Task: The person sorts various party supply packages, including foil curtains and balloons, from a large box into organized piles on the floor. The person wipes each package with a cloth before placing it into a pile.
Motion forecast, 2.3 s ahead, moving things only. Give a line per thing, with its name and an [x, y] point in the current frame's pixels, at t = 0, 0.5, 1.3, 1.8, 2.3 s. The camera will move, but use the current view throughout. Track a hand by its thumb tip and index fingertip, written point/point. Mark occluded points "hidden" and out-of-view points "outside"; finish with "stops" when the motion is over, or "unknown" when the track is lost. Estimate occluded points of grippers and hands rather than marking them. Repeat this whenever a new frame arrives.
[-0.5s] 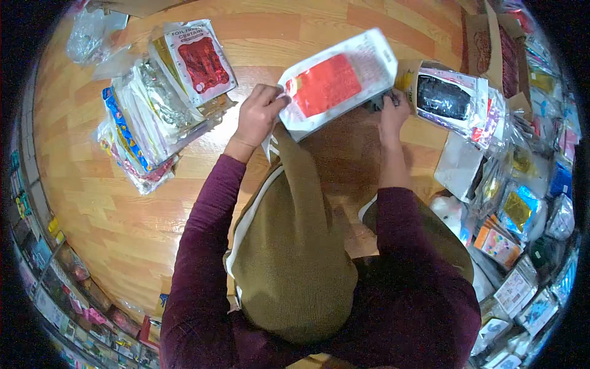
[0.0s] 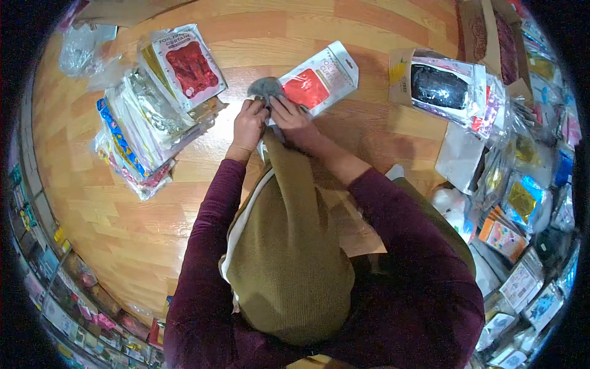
white package with red foil curtain: [313, 85] [302, 87] [301, 90] [296, 102] [458, 84]
grey wiping cloth: [265, 89] [339, 45] [365, 60] [353, 103] [353, 103]
left hand: [264, 115]/[268, 111] [263, 117]/[268, 111] [244, 117]/[252, 111] [240, 125]/[244, 121] [222, 89]/[210, 75]
right hand: [283, 118]/[276, 105] [346, 71]/[340, 56] [359, 83]/[361, 75] [335, 96]/[342, 94] [441, 103]/[447, 103]

